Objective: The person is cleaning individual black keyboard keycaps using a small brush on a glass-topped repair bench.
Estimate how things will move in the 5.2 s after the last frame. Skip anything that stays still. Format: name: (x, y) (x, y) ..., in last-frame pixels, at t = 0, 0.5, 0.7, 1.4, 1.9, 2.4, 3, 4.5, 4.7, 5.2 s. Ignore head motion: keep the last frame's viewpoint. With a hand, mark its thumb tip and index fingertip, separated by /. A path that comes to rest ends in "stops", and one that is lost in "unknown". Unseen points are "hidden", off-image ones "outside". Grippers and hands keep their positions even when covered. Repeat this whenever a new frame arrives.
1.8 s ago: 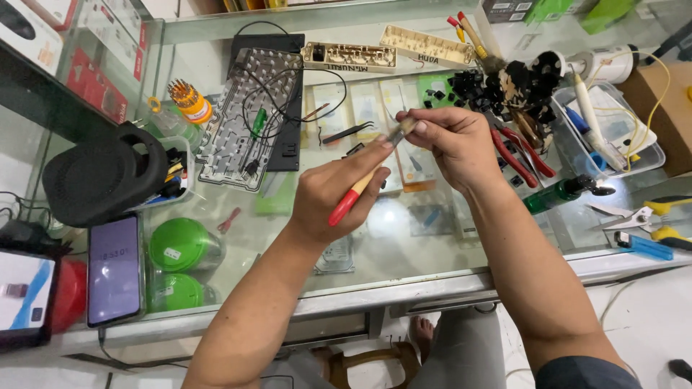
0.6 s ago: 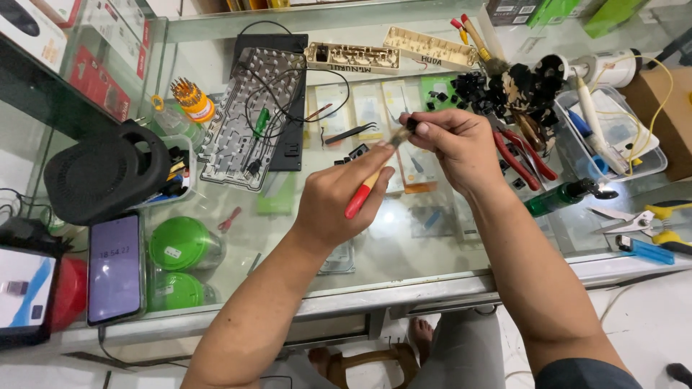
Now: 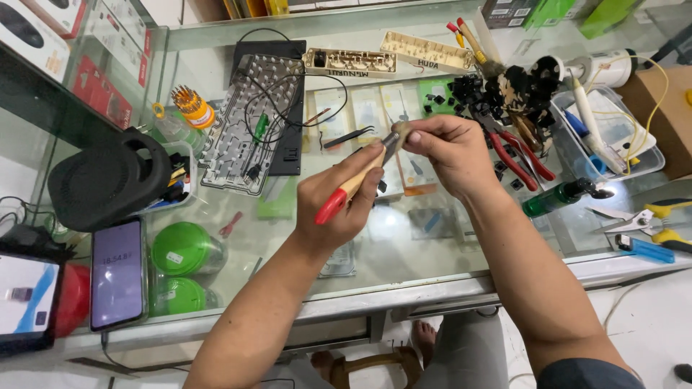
wooden brush with red-tipped handle: (362, 175) (363, 171) (363, 172) (360, 164) (366, 165) (366, 163) (322, 145) (344, 153) (351, 153) (355, 154)
left hand: (379, 170)/(383, 147) (376, 166)/(380, 147) (375, 164)/(379, 145) (371, 158)/(372, 141) (376, 168)/(376, 147) (378, 161)/(381, 147) (337, 136)/(334, 122) (356, 151)/(359, 134) (360, 151)/(363, 139) (364, 148)/(365, 135)
right hand: (408, 135)/(406, 123) (409, 131)/(408, 119) (409, 132)/(408, 121) (409, 129)/(413, 110) (413, 126)/(398, 106) (413, 128)/(398, 110) (428, 134)/(415, 111) (403, 138)/(402, 113) (400, 140)/(399, 124) (401, 136)/(399, 129)

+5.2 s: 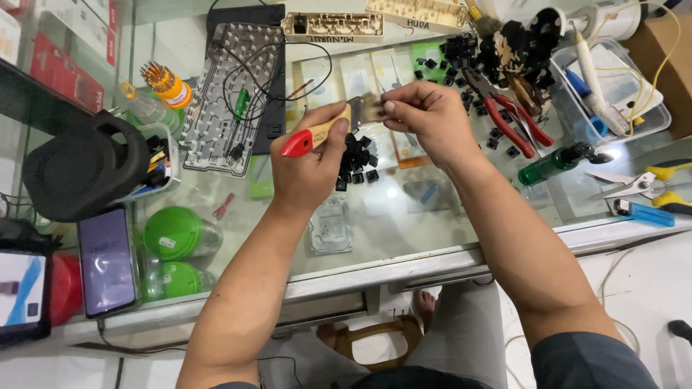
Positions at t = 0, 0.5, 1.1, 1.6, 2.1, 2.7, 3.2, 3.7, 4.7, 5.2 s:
wooden brush with red-tipped handle: (333, 126) (328, 122) (329, 136) (330, 137) (329, 140) (315, 128) (324, 131) (324, 135) (293, 115) (301, 116)
black keycap: (384, 106) (387, 106) (386, 105) (381, 109) (382, 109) (385, 104) (384, 104) (388, 108) (378, 173) (374, 207)
left hand: (342, 120)/(343, 105) (334, 118)/(340, 103) (343, 129)/(349, 121) (346, 132)/(351, 123) (347, 131)/(352, 120) (327, 118)/(337, 107) (336, 122)/(339, 107) (339, 129)/(346, 115) (306, 107)/(304, 91) (311, 110)/(309, 94)
right hand: (386, 105)/(383, 97) (384, 110)/(384, 83) (390, 107)/(396, 77) (384, 113)/(389, 81) (386, 111)/(391, 80) (389, 106)/(382, 92) (385, 106)/(379, 93) (384, 108)/(384, 100) (380, 122)/(370, 82) (456, 73)/(476, 99)

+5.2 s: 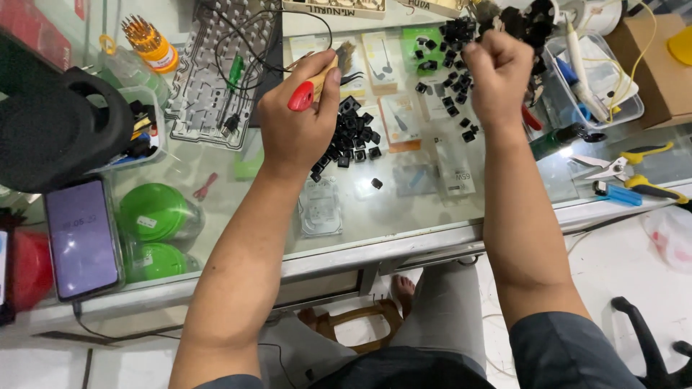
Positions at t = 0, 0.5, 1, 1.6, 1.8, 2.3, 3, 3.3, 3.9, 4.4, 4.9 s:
wooden brush with red-tipped handle: (321, 79) (331, 85) (361, 92) (360, 95) (359, 97) (367, 106) (369, 113) (374, 127) (368, 121) (370, 116) (327, 81)
black keycap: hidden hidden hidden (394, 74) (403, 73) (400, 72) (402, 77) (405, 77) (403, 83) (405, 83) (368, 109)
left hand: (333, 73)/(330, 56) (345, 82)/(346, 68) (373, 100)/(375, 76) (371, 98)/(372, 83) (377, 100)/(380, 74) (388, 100)/(397, 84) (374, 112)/(391, 95) (375, 124)/(399, 114) (375, 122)/(393, 109) (385, 112)/(402, 91) (340, 75)/(343, 56)
right hand: (470, 49)/(487, 76) (417, 91)/(426, 74) (402, 76)/(399, 72) (402, 76)/(395, 61) (406, 76)/(399, 65) (407, 76)/(396, 60) (406, 74)/(390, 64) (409, 74)/(392, 67) (405, 81)/(389, 75) (404, 81)/(390, 75) (364, 124)/(352, 104)

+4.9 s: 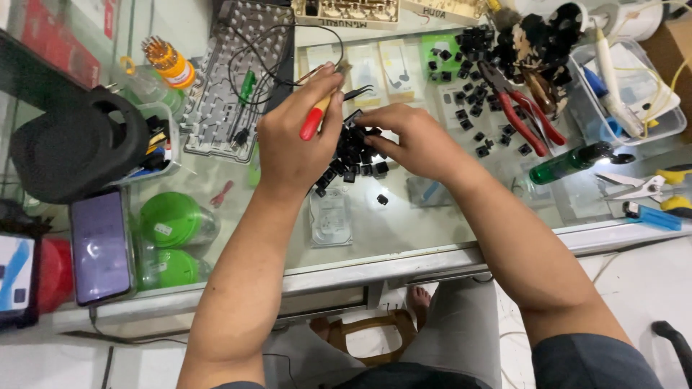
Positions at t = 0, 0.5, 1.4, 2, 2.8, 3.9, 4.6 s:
wooden brush with red-tipped handle: (323, 103) (336, 107) (361, 120) (356, 125) (348, 122) (345, 122) (339, 119)
black keycap: (365, 130) (397, 136) stops
left hand: (336, 96)/(339, 78) (349, 104)/(353, 87) (375, 118)/(381, 97) (376, 119)/(383, 100) (368, 120)/(373, 104) (363, 112)/(371, 103) (364, 112)/(370, 98)
right hand: (366, 141)/(355, 120) (453, 77)/(453, 60) (405, 99)/(399, 81) (404, 97)/(397, 74) (409, 102)/(400, 80) (409, 102)/(398, 84) (407, 103)/(396, 86)

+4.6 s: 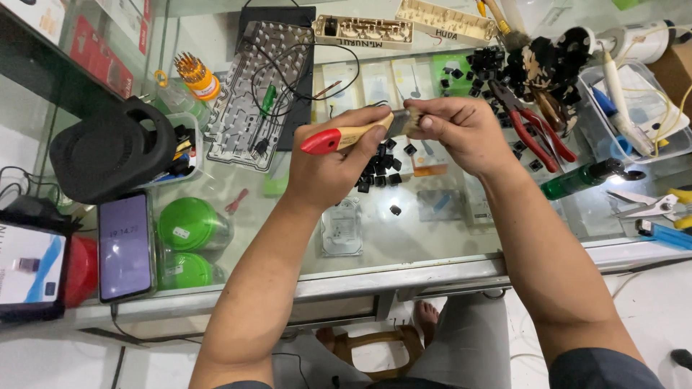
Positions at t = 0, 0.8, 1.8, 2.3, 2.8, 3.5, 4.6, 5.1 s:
wooden brush with red-tipped handle: (359, 132) (363, 136) (362, 129) (367, 129) (338, 110) (346, 116) (372, 132) (369, 138)
black keycap: (418, 116) (418, 115) (417, 118) (419, 111) (392, 139) hidden hidden hidden
left hand: (382, 125)/(389, 113) (384, 131)/(392, 120) (378, 123)/(384, 112) (385, 126)/(390, 109) (353, 104)/(350, 89) (362, 111)/(360, 96) (387, 125)/(394, 106) (388, 129)/(396, 119)
right hand: (421, 119)/(410, 102) (420, 119)/(411, 100) (420, 121)/(413, 103) (423, 112)/(417, 96) (396, 145)/(388, 132) (496, 104)/(482, 94) (424, 104)/(413, 95) (425, 104)/(422, 96)

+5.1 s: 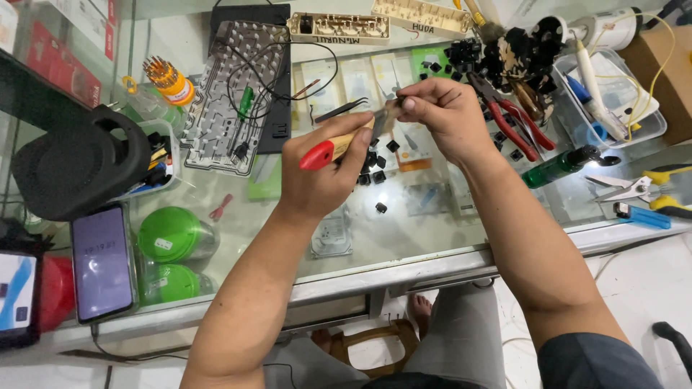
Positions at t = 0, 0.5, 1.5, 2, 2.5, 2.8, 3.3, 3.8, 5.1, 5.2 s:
wooden brush with red-tipped handle: (348, 138) (348, 139) (361, 138) (356, 140) (345, 132) (331, 129) (350, 145) (359, 136) (335, 126) (340, 125)
black keycap: (400, 100) (401, 99) (407, 98) (405, 105) (411, 111) (406, 100) (409, 98) (413, 94) hidden hidden
left hand: (367, 128)/(374, 117) (368, 129)/(376, 118) (378, 133)/(387, 115) (375, 132)/(381, 116) (366, 129)/(371, 115) (347, 121)/(350, 102) (372, 136)/(377, 122) (376, 131)/(384, 117) (351, 117)/(350, 104) (355, 120)/(354, 103)
right hand: (405, 100)/(401, 92) (406, 100)/(402, 89) (408, 98)/(399, 80) (403, 108)/(399, 91) (401, 115)/(409, 103) (406, 108)/(406, 85) (416, 97)/(400, 95) (417, 93)/(404, 94) (453, 129)/(459, 121) (450, 132)/(460, 123)

